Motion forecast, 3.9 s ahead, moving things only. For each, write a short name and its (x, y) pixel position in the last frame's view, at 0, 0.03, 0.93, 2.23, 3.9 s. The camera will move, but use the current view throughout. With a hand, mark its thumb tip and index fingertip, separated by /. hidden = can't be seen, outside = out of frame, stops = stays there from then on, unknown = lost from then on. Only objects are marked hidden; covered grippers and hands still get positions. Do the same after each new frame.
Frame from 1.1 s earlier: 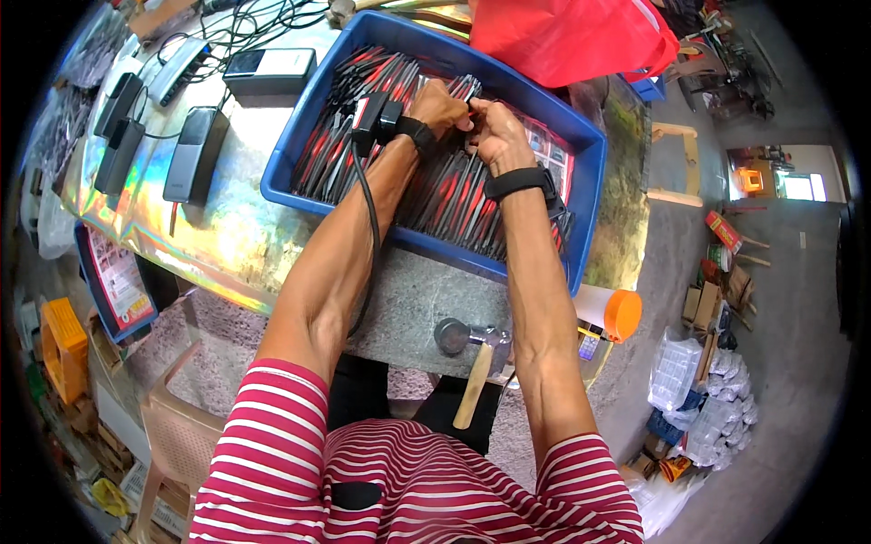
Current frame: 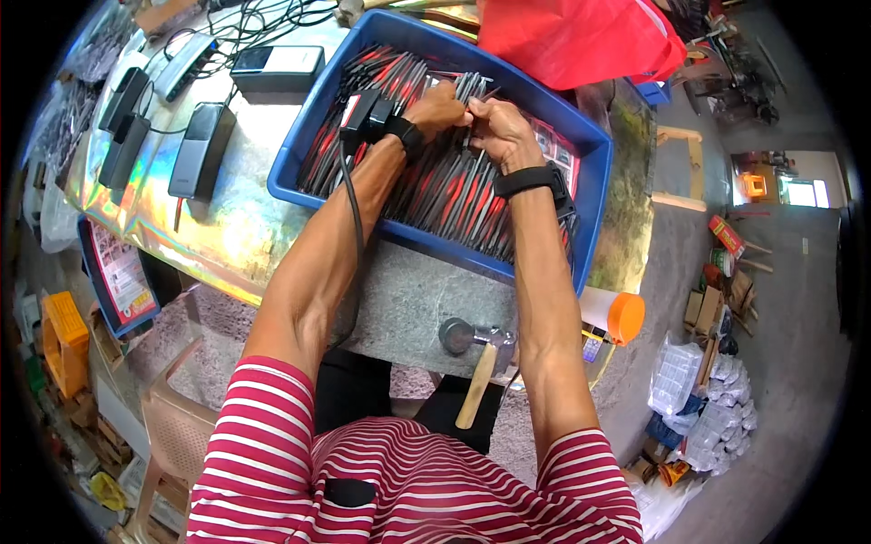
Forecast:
bundle of thin red and black packets: (468, 105) (467, 105) (477, 85) (488, 78) (327, 138)
left hand: (467, 116)/(455, 103) (466, 116)/(455, 103) (480, 91)/(465, 85) (490, 77)/(477, 71) (335, 139)/(339, 139)
right hand: (470, 97)/(468, 106) (470, 98)/(469, 108) (480, 77)/(486, 85) (486, 59)/(488, 66) (310, 124)/(329, 122)

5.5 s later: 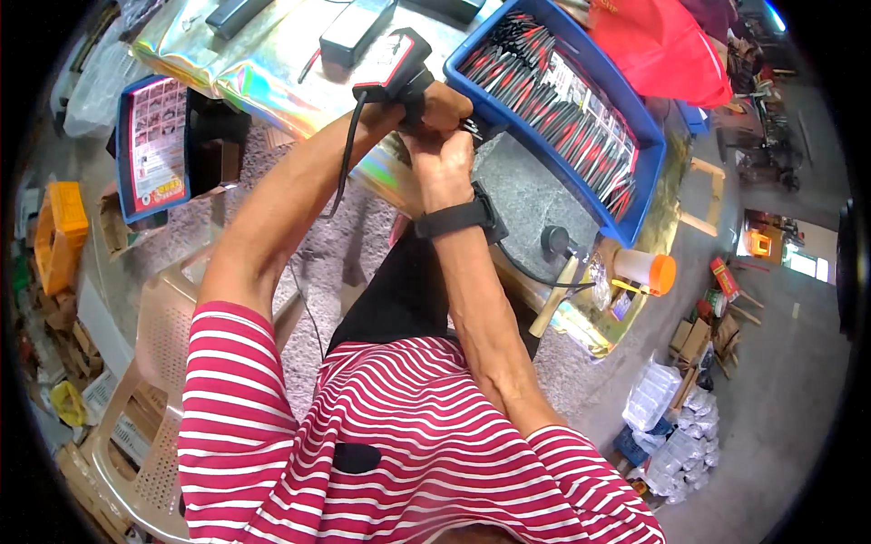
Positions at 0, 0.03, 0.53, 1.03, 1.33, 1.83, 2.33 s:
bundle of thin red and black packets: (463, 125) (462, 125) (468, 122) (448, 110) (440, 108) (444, 114) (440, 123)
left hand: (424, 129)/(435, 122) (425, 129)/(437, 122) (446, 123)/(460, 110) (431, 113)/(427, 81) (420, 99)/(412, 73) (423, 97)/(416, 72) (428, 99)/(416, 71)
right hand: (456, 115)/(439, 102) (456, 115)/(440, 101) (456, 109)/(440, 91) (441, 125)/(430, 114) (426, 128)/(417, 122) (423, 138)/(412, 134) (421, 163)/(415, 150)

